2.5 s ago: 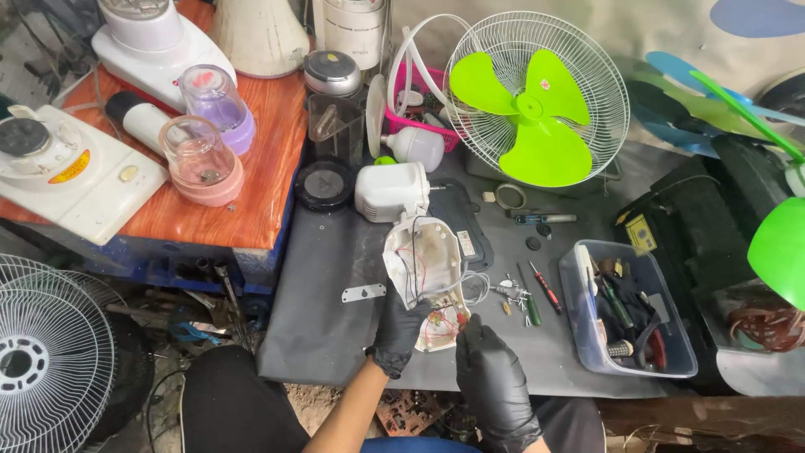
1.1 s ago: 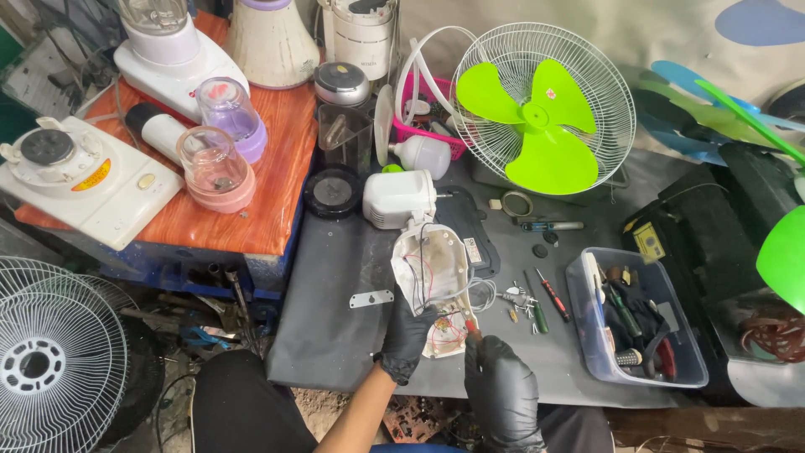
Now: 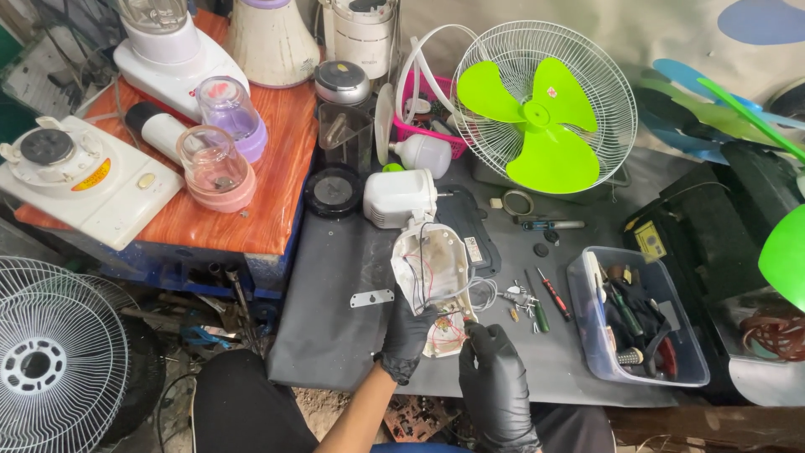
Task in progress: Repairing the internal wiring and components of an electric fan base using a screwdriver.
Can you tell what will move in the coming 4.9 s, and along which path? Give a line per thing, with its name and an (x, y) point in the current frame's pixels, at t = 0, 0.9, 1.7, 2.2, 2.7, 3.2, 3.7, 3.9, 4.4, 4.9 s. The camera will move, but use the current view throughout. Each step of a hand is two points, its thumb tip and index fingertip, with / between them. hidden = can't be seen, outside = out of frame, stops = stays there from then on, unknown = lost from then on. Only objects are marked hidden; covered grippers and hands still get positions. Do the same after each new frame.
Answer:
right hand: (476, 344)/(467, 326) (470, 334)/(479, 326) (475, 336)/(484, 321) (480, 341)/(474, 331) (481, 339)/(475, 327) (475, 337)/(475, 336) (484, 338)/(479, 343) (480, 336)/(473, 336) (479, 342)/(475, 334) (479, 342)/(476, 330)

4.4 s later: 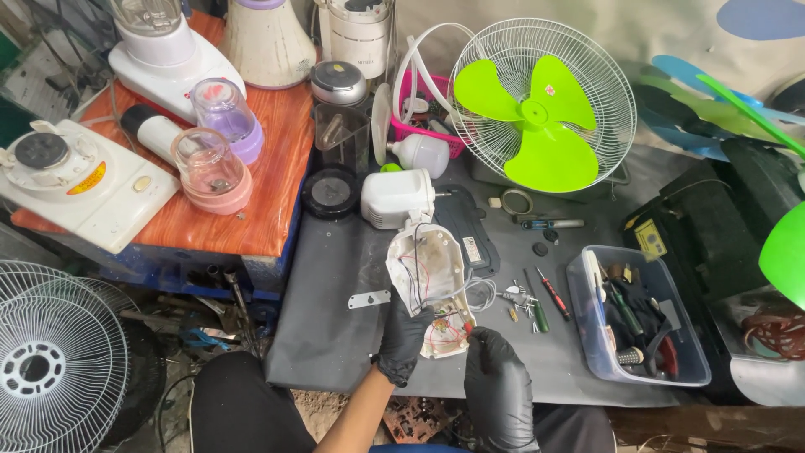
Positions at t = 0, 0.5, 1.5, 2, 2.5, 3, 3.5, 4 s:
red and brown handled screwdriver: (469, 328) (470, 329) (470, 331) (473, 331) (472, 331) (473, 332) (483, 337) (529, 303)
right hand: (477, 342)/(473, 334) (477, 342)/(474, 330) (472, 342)/(480, 327) (478, 346)/(481, 326) (475, 343)/(475, 332) (479, 341)/(476, 343) (492, 357)/(494, 339) (529, 314)/(536, 310)

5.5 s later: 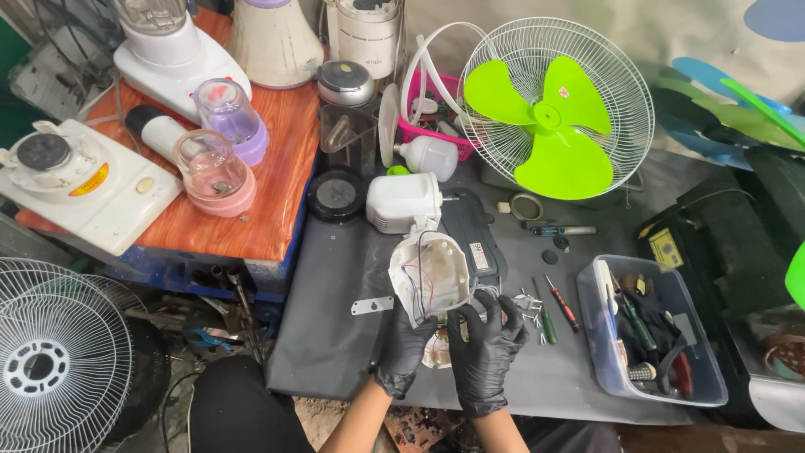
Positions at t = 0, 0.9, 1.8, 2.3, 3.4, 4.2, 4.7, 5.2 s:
left hand: (437, 314)/(420, 275) (437, 314)/(418, 276) (436, 316)/(417, 275) (437, 315)/(414, 275) (443, 315)/(411, 272) (457, 332)/(459, 317) (448, 337)/(457, 316) (451, 334)/(451, 321)
right hand: (455, 311)/(457, 312) (461, 312)/(458, 316) (460, 313)/(458, 316) (457, 313)/(460, 314) (463, 324)/(464, 317) (467, 333)/(469, 327) stops

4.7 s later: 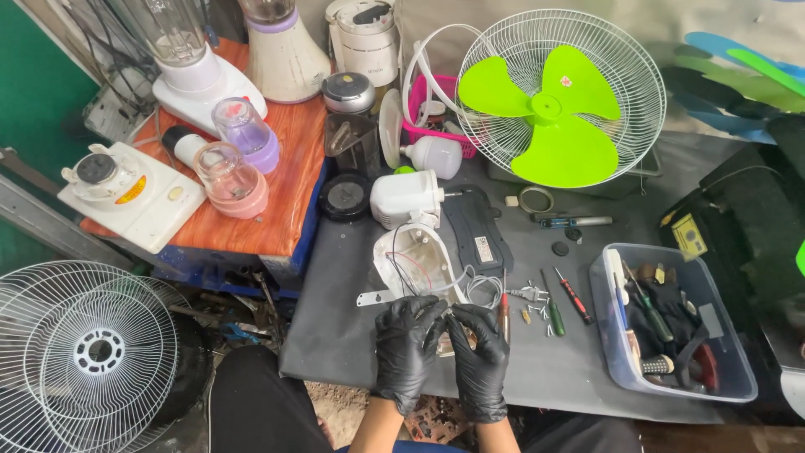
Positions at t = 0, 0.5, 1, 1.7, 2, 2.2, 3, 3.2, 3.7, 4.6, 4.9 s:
right hand: (452, 320)/(452, 311) (449, 320)/(453, 307) (450, 318)/(451, 312) (514, 315)/(512, 313) (546, 329)/(544, 319) (540, 324)/(539, 316) (515, 315)/(513, 305) (460, 321)/(458, 307) (450, 326)/(447, 314) (449, 332)/(456, 311) (447, 331)/(455, 311)

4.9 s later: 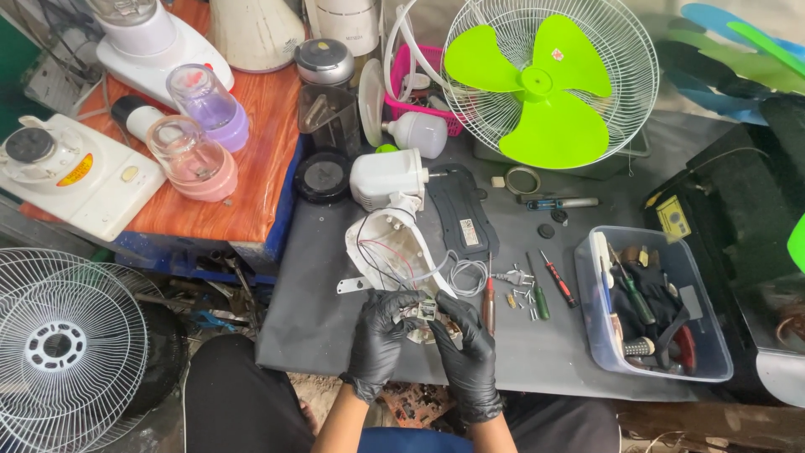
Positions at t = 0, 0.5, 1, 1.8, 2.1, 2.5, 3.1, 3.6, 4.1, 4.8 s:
small wired fan switch: (426, 308) (429, 305) (433, 298) (437, 302) (435, 307) (436, 309) (433, 306) (433, 303) (434, 301) (439, 298)
left hand: (422, 317)/(423, 302) (424, 317)/(424, 286) (430, 318)/(422, 286) (419, 305)/(428, 295) (416, 306)/(428, 293) (415, 305)/(427, 294) (406, 304)/(407, 288) (404, 305)/(409, 305) (424, 310)/(421, 300) (434, 316)/(426, 335)
right hand: (432, 320)/(440, 300) (434, 315)/(436, 297) (443, 308)/(442, 297) (447, 312)/(447, 303) (438, 321)/(443, 316) (436, 324)/(444, 308) (432, 319)/(434, 291) (434, 315)/(438, 292) (431, 314)/(434, 286) (444, 308)/(449, 289)

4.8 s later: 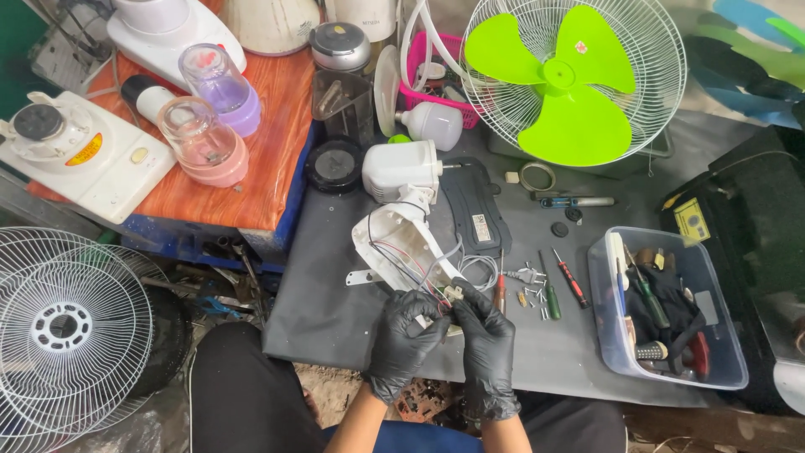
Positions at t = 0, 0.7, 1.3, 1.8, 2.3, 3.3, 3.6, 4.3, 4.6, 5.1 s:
white plastic fan base with wiring: (402, 257) (399, 263) (405, 265) (424, 263) (425, 249) (403, 245) stops
small wired fan switch: (452, 294) (441, 296) (453, 294) (468, 294) (471, 284) (433, 283) (432, 284) (432, 281) (425, 287) (425, 287)
left hand: (447, 312)/(438, 331) (389, 291)/(391, 284) (393, 291)/(393, 300) (416, 291)/(404, 269) (417, 279)/(409, 248) (401, 274)/(388, 246) (389, 274)/(383, 239) (424, 295)/(372, 238) (425, 288)/(375, 236) (415, 287)/(376, 233)
right hand: (455, 304)/(461, 285) (440, 299)/(445, 282) (458, 300)/(461, 283) (476, 300)/(478, 289) (479, 290)/(480, 280) (436, 284)/(445, 293) (443, 297)/(431, 267) (446, 300)/(444, 265) (415, 320)/(448, 269) (422, 304)/(450, 264)

